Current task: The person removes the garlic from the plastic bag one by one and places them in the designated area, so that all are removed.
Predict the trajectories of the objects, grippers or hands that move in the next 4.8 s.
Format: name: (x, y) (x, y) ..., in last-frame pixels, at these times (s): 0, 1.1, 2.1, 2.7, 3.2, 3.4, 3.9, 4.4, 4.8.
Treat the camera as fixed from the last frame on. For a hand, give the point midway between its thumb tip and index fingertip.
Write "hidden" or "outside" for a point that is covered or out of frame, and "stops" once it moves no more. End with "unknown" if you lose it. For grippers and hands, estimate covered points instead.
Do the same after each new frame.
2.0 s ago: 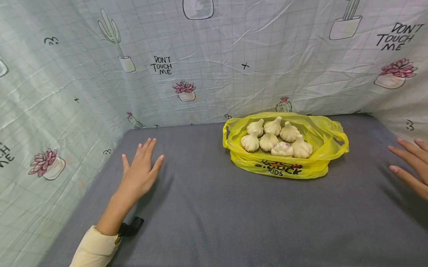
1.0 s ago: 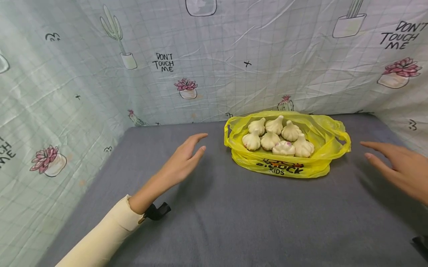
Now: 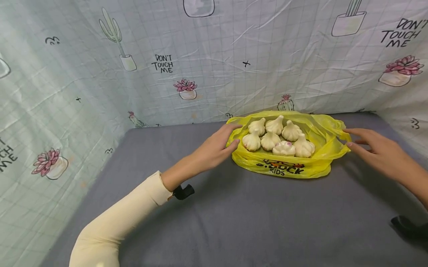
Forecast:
white garlic bulb: (251, 142) (251, 142) (253, 144) (253, 144) (256, 142) (254, 136) (243, 137) (232, 138) (219, 144)
left hand: (240, 132) (255, 130) (260, 134) (260, 138) (261, 134) (259, 129) (247, 129) (235, 129) (222, 135)
right hand: (344, 137) (326, 139) (327, 141) (327, 145) stops

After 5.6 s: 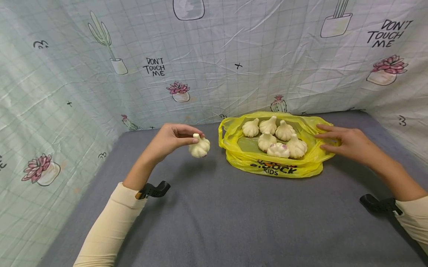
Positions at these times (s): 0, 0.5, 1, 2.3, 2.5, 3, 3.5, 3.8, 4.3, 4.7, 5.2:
white garlic bulb: (199, 147) (189, 146) (181, 146) (168, 143) (168, 143) (168, 136) (170, 134) stops
left hand: (199, 137) (187, 137) (178, 138) (166, 134) (165, 133) (165, 127) (168, 125) (167, 127) stops

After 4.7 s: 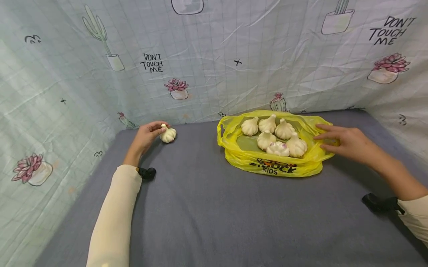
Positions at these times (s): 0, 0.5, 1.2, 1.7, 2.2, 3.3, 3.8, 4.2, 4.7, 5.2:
white garlic bulb: (266, 140) (266, 140) (266, 140) (266, 140) (266, 140) (266, 140) (267, 140) (268, 140) (267, 140) (253, 137)
left hand: (165, 126) (167, 128) (175, 114) (199, 117) (237, 130) (270, 133) (273, 135) (273, 135) (272, 134) (256, 130)
right hand: (319, 145) (318, 147) (317, 149) (314, 149) (312, 151) (313, 151) (312, 150) (312, 150) (312, 151) (312, 147)

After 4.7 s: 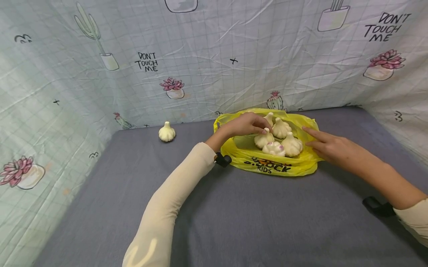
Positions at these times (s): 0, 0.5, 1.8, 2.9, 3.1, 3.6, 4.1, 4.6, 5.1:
white garlic bulb: (264, 139) (251, 136) (217, 139) (206, 141) (205, 141) (203, 143) (201, 143) (197, 142) (194, 138)
left hand: (269, 132) (253, 129) (216, 130) (204, 131) (203, 133) (200, 134) (198, 135) (195, 134) (191, 130)
right hand: (309, 149) (309, 145) (311, 138) stops

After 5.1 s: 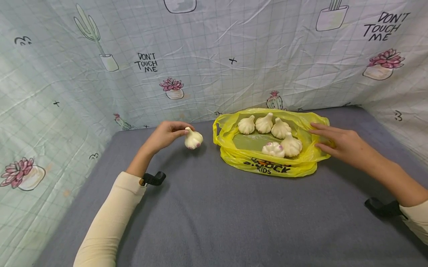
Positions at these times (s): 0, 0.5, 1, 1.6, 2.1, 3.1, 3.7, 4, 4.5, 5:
white garlic bulb: (193, 139) (190, 138) (186, 136) (186, 134) (186, 133) (183, 132) (182, 131) (182, 131) (179, 132) (178, 131)
left hand: (190, 130) (186, 130) (183, 128) (182, 125) (182, 124) (179, 124) stops

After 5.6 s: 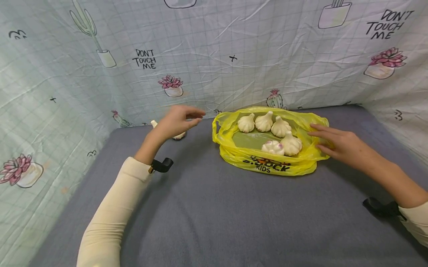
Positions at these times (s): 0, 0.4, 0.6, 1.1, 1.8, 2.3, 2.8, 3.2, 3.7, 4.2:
left hand: (202, 117) (232, 118) (245, 119) (267, 126) (280, 143) (275, 139) (273, 136) (277, 141) (279, 141) (281, 141)

